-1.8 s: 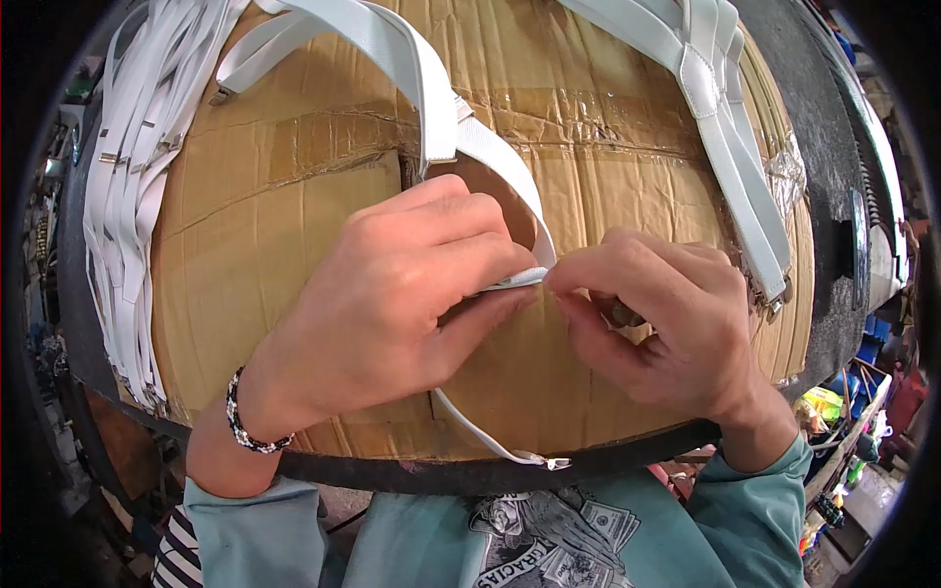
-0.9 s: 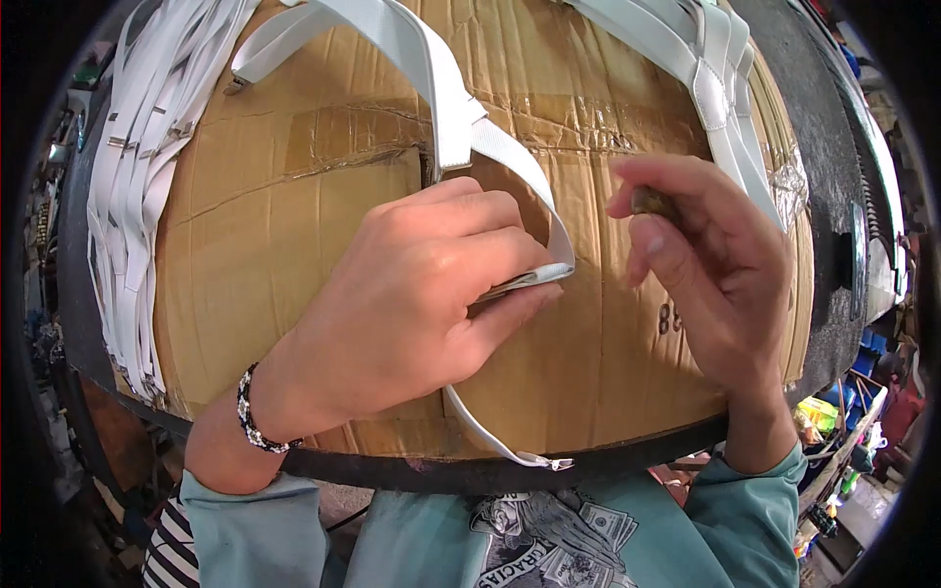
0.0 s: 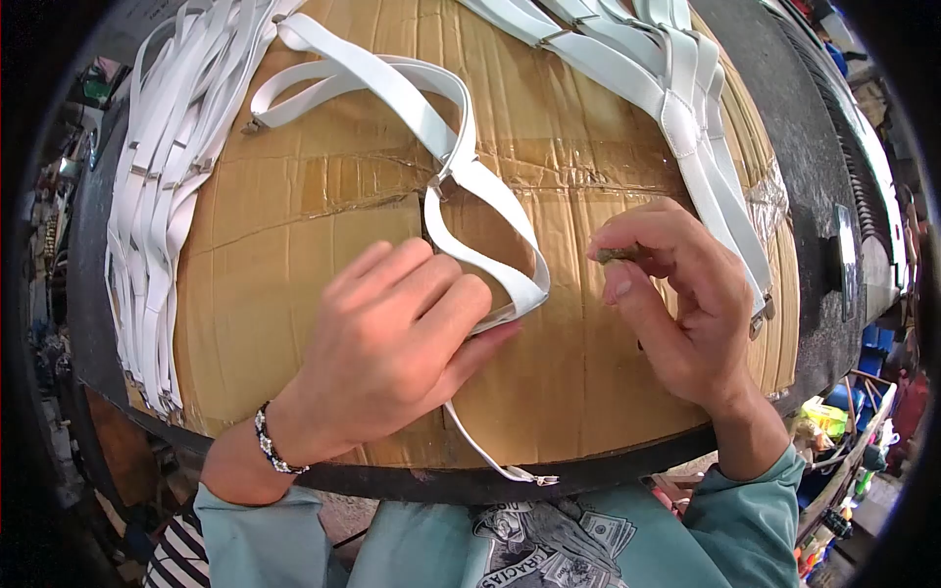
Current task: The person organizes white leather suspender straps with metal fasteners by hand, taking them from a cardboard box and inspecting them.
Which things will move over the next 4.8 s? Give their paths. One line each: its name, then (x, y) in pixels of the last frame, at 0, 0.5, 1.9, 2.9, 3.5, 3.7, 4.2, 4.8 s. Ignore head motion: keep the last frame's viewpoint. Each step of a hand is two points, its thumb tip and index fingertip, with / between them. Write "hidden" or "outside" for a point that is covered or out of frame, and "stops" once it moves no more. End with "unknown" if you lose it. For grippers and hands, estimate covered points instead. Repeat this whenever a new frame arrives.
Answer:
white suspenders with metal clips: (478, 179) (485, 181) (517, 184) (509, 184) (510, 183) (512, 183) (514, 184) (503, 181)
small brass-colored hand tool: (617, 254) (587, 297) hidden (605, 300) (582, 309) (574, 312) (577, 305) (580, 301)
left hand: (488, 324)/(464, 312) (493, 326)/(482, 319) (501, 340)/(525, 307) (509, 335)/(517, 314) (509, 331)/(517, 311) (506, 330)/(514, 310) (509, 328)/(512, 307) (512, 330)/(520, 303)
right hand: (623, 271)/(599, 240) (585, 332)/(509, 285) (556, 342)/(542, 310) (600, 305)/(594, 291) (581, 328)/(566, 306) (577, 323)/(561, 298) (578, 307)/(568, 290) (583, 312)/(577, 292)

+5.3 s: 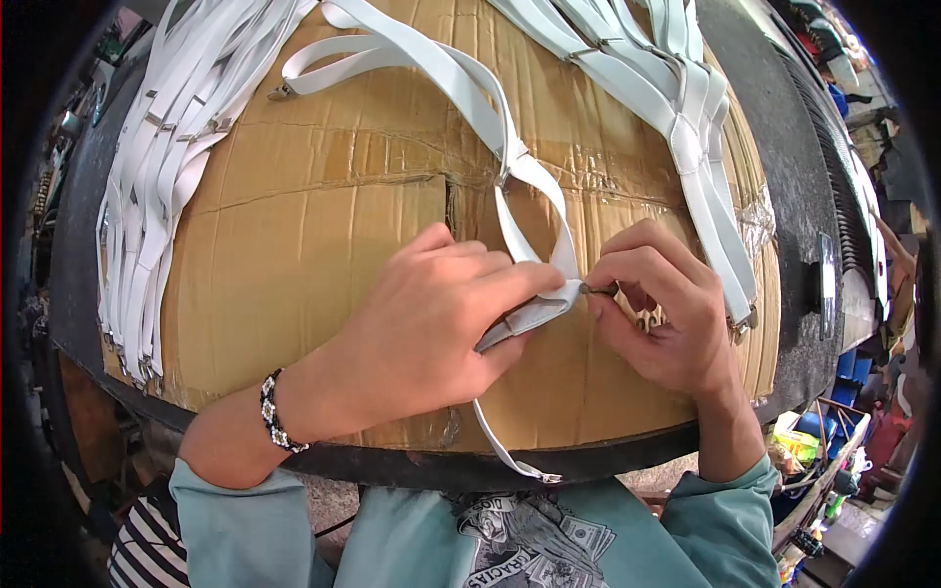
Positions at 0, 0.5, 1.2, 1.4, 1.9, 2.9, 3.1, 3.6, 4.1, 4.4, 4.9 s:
white suspenders with metal clips: (532, 173) (532, 176) (532, 172) (532, 169) (534, 167) (571, 209) (569, 207) (595, 229) (596, 258) (579, 248) (579, 246)
small brass-colored hand tool: (600, 290) (601, 294) (602, 300) (602, 302) (630, 281) (682, 240) (702, 250) (651, 279) (650, 284) (622, 323) (616, 316)
left hand: (512, 336)/(552, 281) (527, 332)/(556, 295) (530, 324)/(546, 297) (533, 320)/(542, 298) (540, 312)/(552, 288) (535, 288)/(560, 254) (503, 264)/(560, 244) (530, 260)/(577, 210) (546, 284)/(622, 220) (523, 275)/(584, 213) (588, 328)/(572, 285)
right hand: (604, 301)/(599, 281) (583, 323)/(579, 309) (578, 318)/(573, 301) (596, 305)/(592, 286) (566, 319)/(562, 300) (676, 253)/(683, 217) (699, 264)/(700, 223) (654, 289)/(644, 262) (644, 298)/(644, 269) (619, 339)/(621, 316) (577, 372)/(584, 344)

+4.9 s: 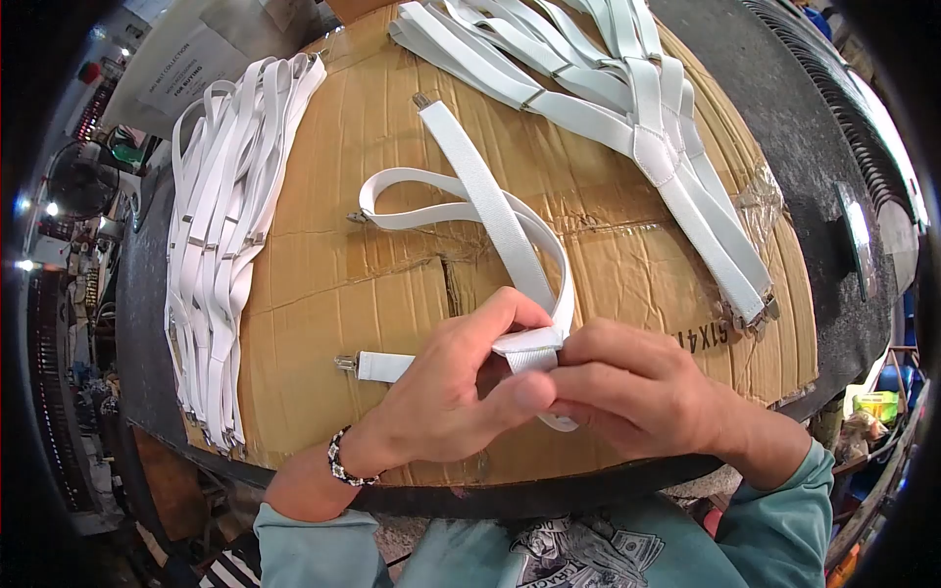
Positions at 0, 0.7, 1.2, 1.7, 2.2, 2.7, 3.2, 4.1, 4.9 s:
white suspenders with metal clips: (538, 301) (548, 317) stops
small brass-colored hand tool: (579, 357) (578, 349) hidden hidden hidden hidden hidden (592, 352) (596, 334)
left hand: (551, 373)/(545, 333) (507, 380)/(546, 328) (523, 391)/(551, 334) (533, 392)/(553, 342) (533, 393)/(553, 342) (535, 392)/(552, 343) (523, 392)/(556, 345) (530, 383)/(560, 339) (519, 390)/(559, 336)
right hand: (559, 409)/(552, 386) (582, 363)/(568, 330) (583, 375)/(563, 363) (588, 375)/(565, 363) (583, 377)/(564, 367) (575, 387)/(555, 378) (577, 376)/(559, 368) (596, 353)/(583, 340) (566, 385)/(557, 369)

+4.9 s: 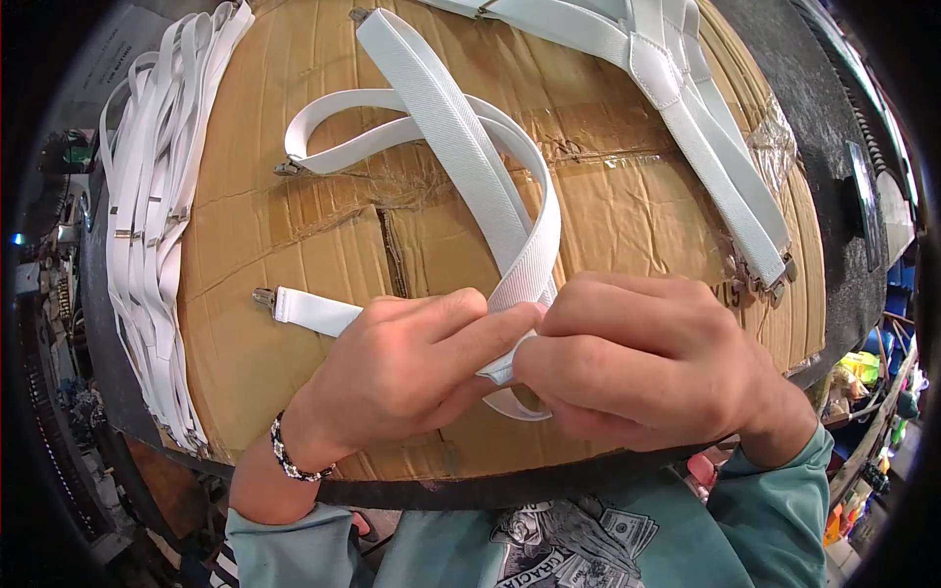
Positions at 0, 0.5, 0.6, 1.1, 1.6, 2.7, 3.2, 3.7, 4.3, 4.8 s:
white suspenders with metal clips: (523, 279) (526, 285) (526, 285) (528, 293) (531, 302) (533, 285) (527, 303) (535, 303) stops
small brass-colored hand tool: (593, 312) (598, 296) (593, 293) hidden hidden (581, 333) (544, 387) (568, 310) (559, 339) (579, 357)
left hand: (488, 372)/(538, 306) (488, 374)/(538, 321) (496, 374)/(533, 326) (503, 388)/(525, 346) (519, 393)/(534, 358) (518, 399)/(539, 349) (512, 402)/(534, 360) (508, 408)/(519, 369) (507, 403)/(521, 366) (501, 404)/(534, 359)
right hand: (550, 375)/(537, 363) (595, 325)/(585, 288) (587, 322)/(569, 287) (561, 374)/(545, 355) (585, 397)/(576, 378) (575, 368)/(545, 300) (548, 395)/(533, 371) (577, 321)/(564, 301) (574, 355)/(561, 341) (581, 372)/(566, 356)

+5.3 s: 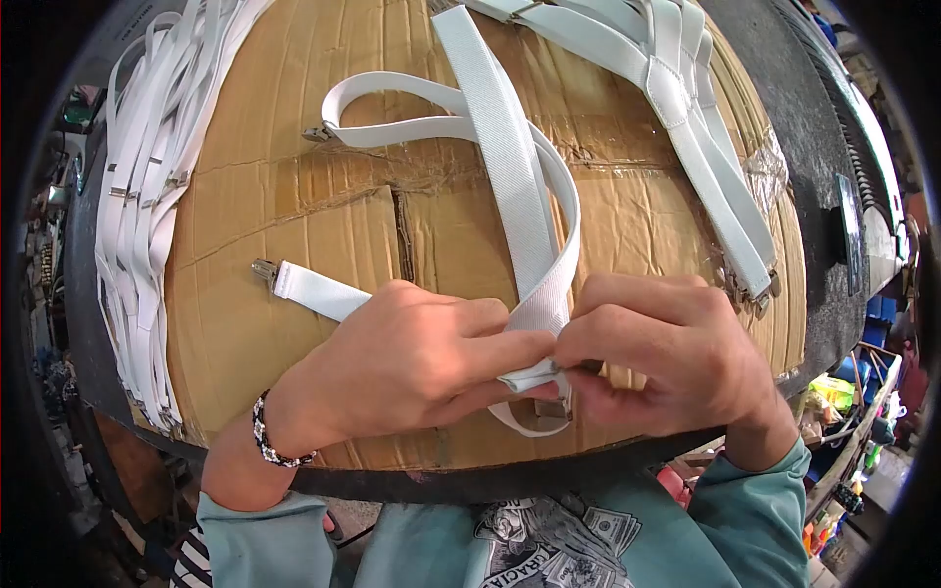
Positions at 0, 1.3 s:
small brass-colored hand tool: (585, 365) (588, 344)
right hand: (581, 371)/(566, 358) (591, 357)/(581, 339)

